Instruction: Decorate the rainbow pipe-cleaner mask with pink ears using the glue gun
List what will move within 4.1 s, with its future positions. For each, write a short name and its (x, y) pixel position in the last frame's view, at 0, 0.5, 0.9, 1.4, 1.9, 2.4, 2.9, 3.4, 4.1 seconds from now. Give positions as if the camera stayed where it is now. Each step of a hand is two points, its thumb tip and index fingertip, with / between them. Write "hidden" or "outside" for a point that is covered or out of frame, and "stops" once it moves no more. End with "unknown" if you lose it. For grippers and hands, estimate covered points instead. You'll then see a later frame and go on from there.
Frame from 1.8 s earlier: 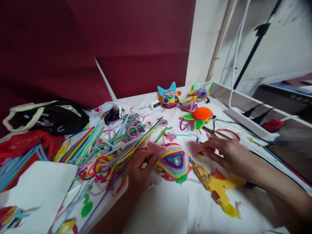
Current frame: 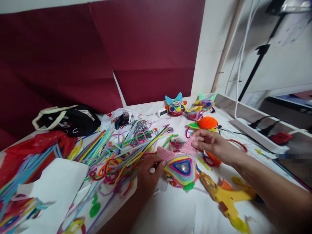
right hand: (191, 143)/(193, 143) (190, 149)/(194, 147) (189, 154)/(193, 151) (188, 153)/(193, 156) (188, 153)/(194, 156) (198, 149)/(193, 147) (195, 147)/(193, 145) (189, 155)/(193, 149) (187, 158)/(189, 151)

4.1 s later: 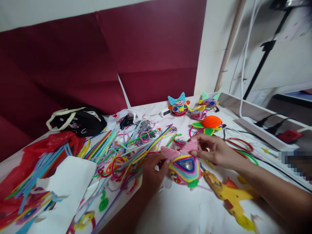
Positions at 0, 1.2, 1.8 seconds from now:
left hand: (167, 159)/(165, 167) (169, 161)/(168, 168) (169, 161)/(167, 156)
right hand: (191, 155)/(192, 149) (177, 156)/(176, 154) (177, 156)/(179, 158)

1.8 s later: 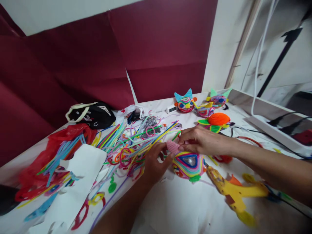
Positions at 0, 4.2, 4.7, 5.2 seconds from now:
yellow glue gun: (233, 189) (203, 136) (200, 135) (193, 135)
left hand: (172, 153)/(170, 148) (167, 148)/(169, 152) stops
right hand: (180, 148)/(181, 151) (215, 144)/(204, 142) (211, 142)/(211, 145) (204, 143)/(205, 147)

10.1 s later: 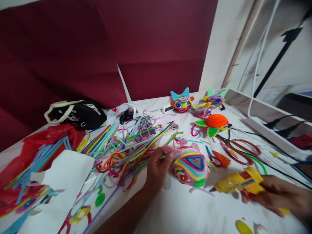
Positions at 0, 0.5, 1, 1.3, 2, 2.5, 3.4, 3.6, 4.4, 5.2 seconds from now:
rainbow pipe-cleaner mask: (191, 167) (191, 167) (190, 168) (190, 169) (188, 170) (189, 171) (186, 175) (187, 176) (188, 176) (186, 175)
pink pipe-cleaner ear: (171, 151) (172, 151) (173, 151) (173, 153) (172, 154) (171, 155) (172, 157) stops
left hand: (174, 153)/(179, 152) (174, 152)/(178, 152) (175, 153)/(177, 156) (175, 154)/(177, 156) (172, 156)/(173, 160) (172, 157)/(172, 163) (173, 161)/(175, 163) (173, 164)/(175, 167) (170, 166)/(172, 168) (171, 166)/(170, 172)

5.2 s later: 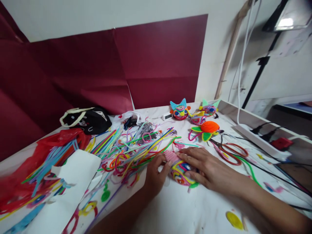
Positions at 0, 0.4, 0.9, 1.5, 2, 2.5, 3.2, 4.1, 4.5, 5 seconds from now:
left hand: (170, 162)/(169, 167) (170, 162)/(169, 167) (170, 162)/(168, 167) (170, 162)/(170, 166) (170, 163)/(171, 165) (171, 162)/(171, 167) (171, 163)/(172, 165) (171, 163)/(174, 161) stops
right hand: (187, 174)/(176, 157) (186, 173)/(177, 157) (186, 173)/(178, 156) (186, 174)/(177, 157) (187, 174)/(177, 156) (188, 176)/(178, 157) (188, 175)/(178, 156) (204, 151)/(195, 144) (199, 152)/(190, 153) unknown

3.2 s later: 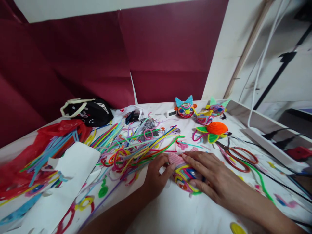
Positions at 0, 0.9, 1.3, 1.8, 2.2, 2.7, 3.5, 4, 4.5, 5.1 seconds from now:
yellow glue gun: hidden (234, 185) (234, 185) (234, 185) (234, 185) (234, 185) (232, 182) (242, 188) (257, 184) hidden
left hand: (174, 165)/(175, 168) (173, 165)/(177, 163) (173, 164)/(176, 162) (173, 165)/(175, 163) (174, 166)/(176, 162) (174, 166)/(174, 160) (175, 165)/(175, 159) (174, 166)/(174, 160) (173, 165)/(174, 159) (174, 166)/(173, 158)
right hand: (192, 180)/(182, 159) (212, 156)/(202, 147) (204, 154)/(194, 154) unknown

